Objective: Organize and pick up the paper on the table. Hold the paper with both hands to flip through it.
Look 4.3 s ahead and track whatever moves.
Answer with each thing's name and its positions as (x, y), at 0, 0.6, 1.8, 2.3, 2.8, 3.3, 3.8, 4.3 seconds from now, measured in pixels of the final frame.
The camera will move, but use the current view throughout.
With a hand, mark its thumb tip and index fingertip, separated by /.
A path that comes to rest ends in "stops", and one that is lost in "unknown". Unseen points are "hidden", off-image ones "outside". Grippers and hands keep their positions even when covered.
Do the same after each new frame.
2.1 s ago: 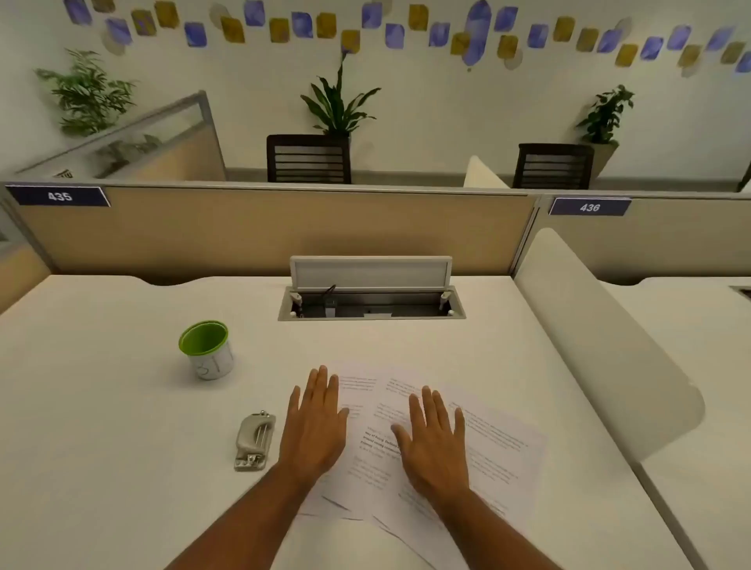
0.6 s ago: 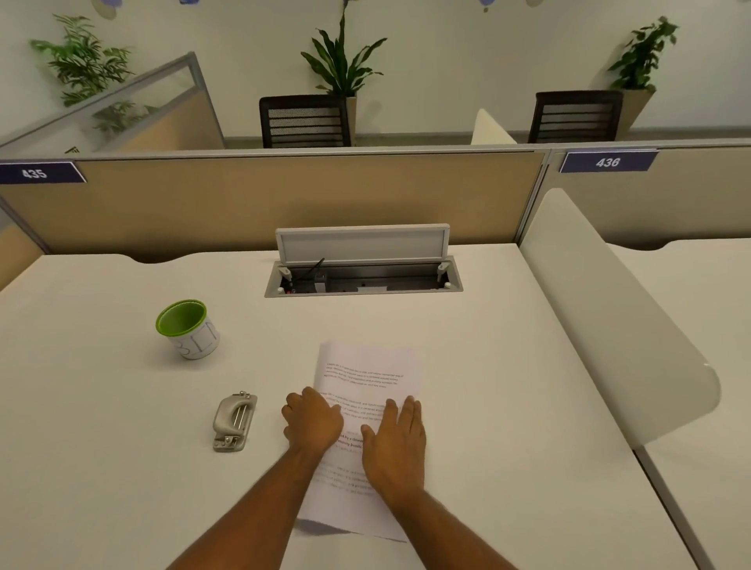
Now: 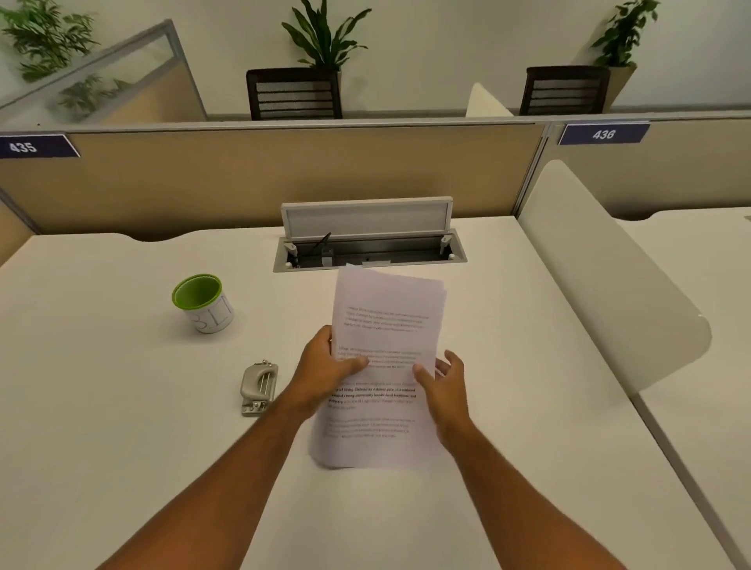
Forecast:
stack of printed paper sheets: (383, 369) (352, 391) (365, 348) (374, 386) (379, 387) (392, 327) (390, 323) (373, 351)
left hand: (368, 360)/(353, 337) (316, 389)/(317, 369) (289, 364)/(286, 342) (304, 384)/(302, 365) (311, 384)/(307, 361) (311, 354)/(311, 333) (309, 375)/(314, 357) (326, 367)/(328, 346)
right hand: (414, 368)/(440, 353) (399, 400)/(398, 388) (430, 382)/(433, 357) (453, 401)/(452, 380) (453, 411)/(451, 390) (438, 408)/(447, 387) (452, 348)/(449, 336) (450, 360)/(435, 348)

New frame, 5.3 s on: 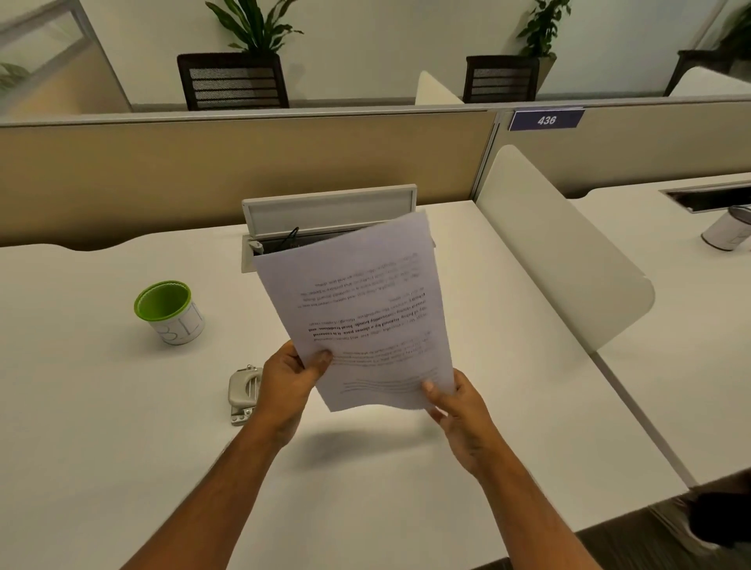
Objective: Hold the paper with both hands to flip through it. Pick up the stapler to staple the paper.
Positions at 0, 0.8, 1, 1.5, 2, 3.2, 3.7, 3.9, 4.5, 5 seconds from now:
stack of printed paper sheets: (366, 317) (388, 368) (399, 354) (390, 379) (391, 381) (350, 346) (372, 380) (375, 378) (381, 363) (386, 369)
silver hole punch (stapler): (244, 394) (244, 394) (244, 394) (244, 394) (244, 394) (244, 394) (239, 393) (241, 394) (282, 368) (305, 367)
left hand: (331, 352)/(329, 335) (292, 353)/(292, 339) (302, 362)/(296, 336) (315, 385)/(313, 362) (316, 378)/(313, 354) (319, 396)/(314, 380) (236, 391)/(228, 384) (231, 385)/(235, 395) (279, 359)/(285, 365) (301, 358)/(307, 361)
right hand: (421, 382)/(427, 365) (463, 375)/(457, 348) (476, 361)/(474, 338) (466, 381)/(465, 367) (463, 380)/(466, 358) (374, 380)/(372, 379) (405, 398)/(401, 384) (416, 391)/(407, 382) (426, 374)/(417, 364) (433, 377)/(423, 370)

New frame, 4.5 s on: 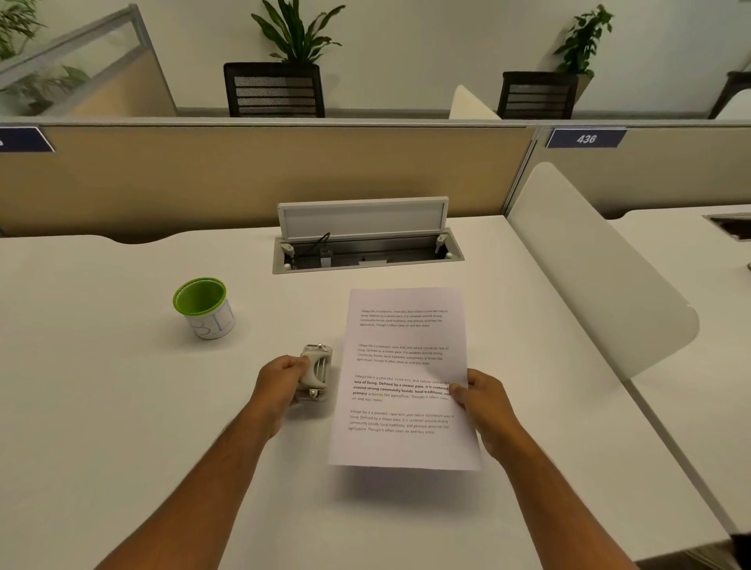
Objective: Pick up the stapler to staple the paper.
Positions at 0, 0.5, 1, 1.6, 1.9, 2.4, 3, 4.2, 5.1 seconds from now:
stack of printed paper sheets: (406, 374) (411, 380) (417, 383) (413, 384) (416, 384) (418, 388) (418, 392) (446, 389) (454, 383)
silver hole punch (stapler): (313, 371) (335, 371) (344, 377) (346, 378) (348, 378) (350, 381) (351, 382) (326, 384) (293, 409)
left hand: (306, 361)/(311, 368) (328, 363)/(333, 366) (337, 365)/(340, 370) (340, 366)/(338, 367) (344, 367)/(346, 366) (344, 371)/(349, 372) (347, 373)/(349, 373) (311, 376)/(320, 377) (280, 397)/(285, 412)
right hand: (451, 388)/(443, 378) (459, 393)/(449, 384) (464, 393)/(454, 385) (462, 395)/(451, 385) (465, 394)/(453, 385) (466, 397)/(455, 388) (466, 402)/(455, 392) (493, 405)/(484, 393) (499, 400)/(490, 388)

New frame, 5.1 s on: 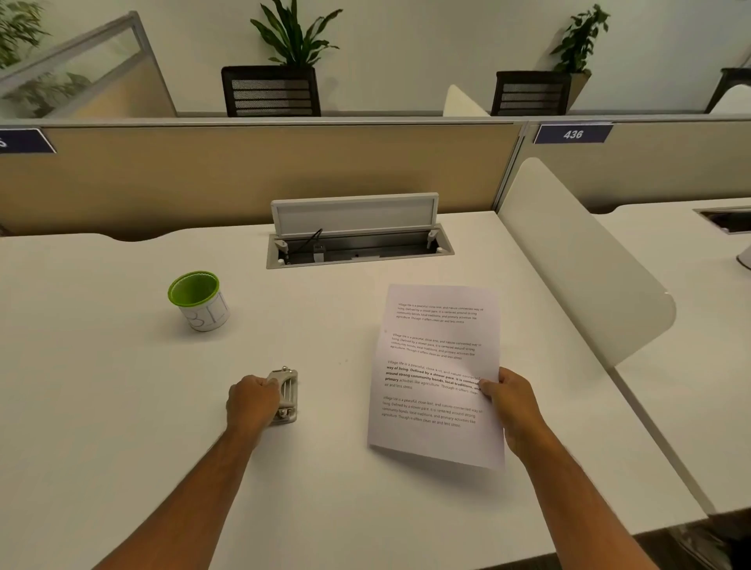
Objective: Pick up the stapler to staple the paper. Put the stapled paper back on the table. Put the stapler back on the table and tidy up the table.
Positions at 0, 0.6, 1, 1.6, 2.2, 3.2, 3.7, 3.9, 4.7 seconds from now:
stack of printed paper sheets: (439, 370) (435, 334) (452, 299) (449, 306) stops
left hand: (270, 384)/(275, 399) (381, 327)/(386, 335) (408, 296)/(403, 302) (405, 298)/(405, 303) (400, 303)/(395, 300) (317, 361)/(324, 358) (336, 361)/(335, 358) (337, 357)/(336, 359) (329, 364)/(336, 361)
right hand: (482, 385)/(473, 374) (478, 342)/(469, 337) (492, 296)/(490, 294) (488, 303)/(488, 301) (486, 303)/(490, 302) (385, 363)/(379, 358) (357, 355)/(351, 355) (352, 357)/(348, 359) (356, 366)/(348, 362)

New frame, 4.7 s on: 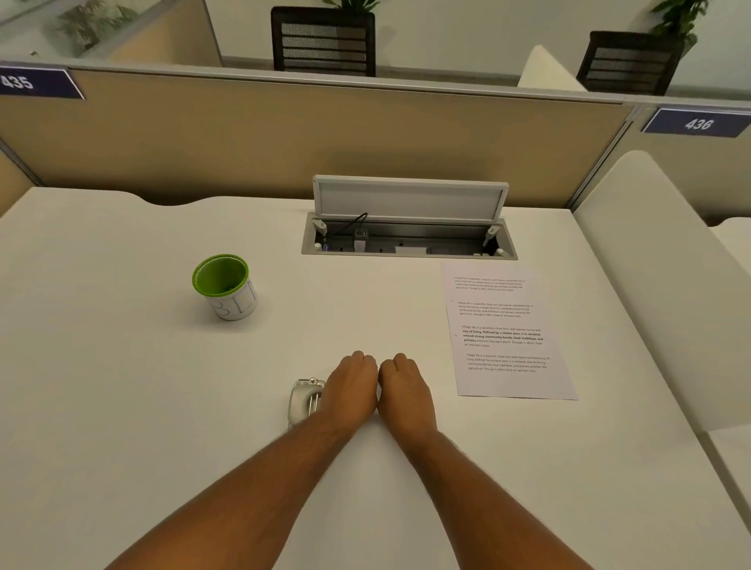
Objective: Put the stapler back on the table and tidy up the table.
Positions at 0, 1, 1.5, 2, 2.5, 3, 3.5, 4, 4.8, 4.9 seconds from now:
left hand: (362, 380)/(370, 377) (346, 366)/(349, 364) (343, 362)/(346, 361) (339, 364)/(343, 361) (335, 364)/(341, 365) (236, 283)/(237, 277) (227, 276)/(215, 266) (231, 276)/(219, 267) (327, 325)/(333, 321) (356, 359)/(363, 354)
right hand: (392, 385)/(383, 379) (406, 379)/(400, 385) (391, 375)/(389, 384) (394, 379)/(387, 380) (407, 374)/(401, 379) (393, 375)/(388, 383) (386, 376)/(383, 384) (383, 376)/(385, 383) (408, 387)/(398, 365) (409, 388)/(407, 364)

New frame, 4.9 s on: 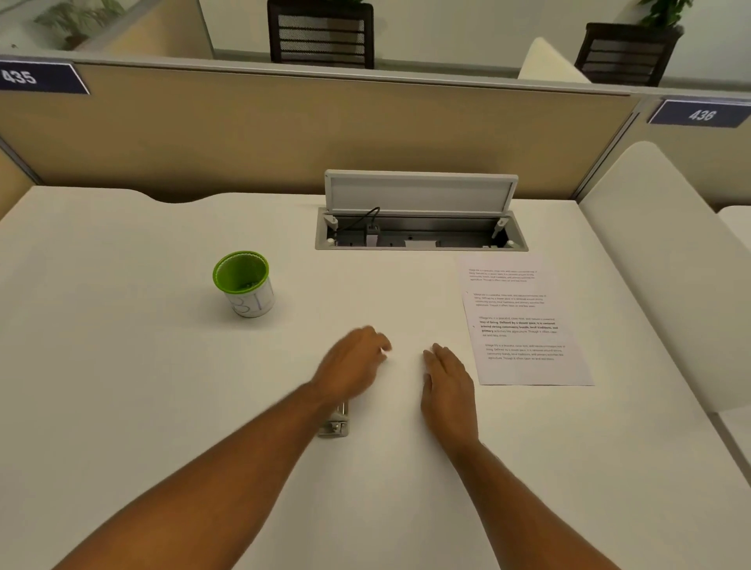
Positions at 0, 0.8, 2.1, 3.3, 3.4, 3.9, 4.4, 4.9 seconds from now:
left hand: (380, 351)/(387, 347) (403, 363)/(403, 366) (268, 265)/(279, 253) (252, 280)/(239, 272) (252, 279)/(240, 269) (248, 272)/(241, 271) (324, 314)/(324, 314) (345, 382)/(331, 364)
right hand: (432, 378)/(429, 355) (432, 380)/(432, 355) (433, 380)/(432, 355) (433, 381)/(431, 356) (433, 381)/(431, 357) (432, 382)/(432, 358) (433, 379)/(431, 355) (444, 394)/(434, 370)

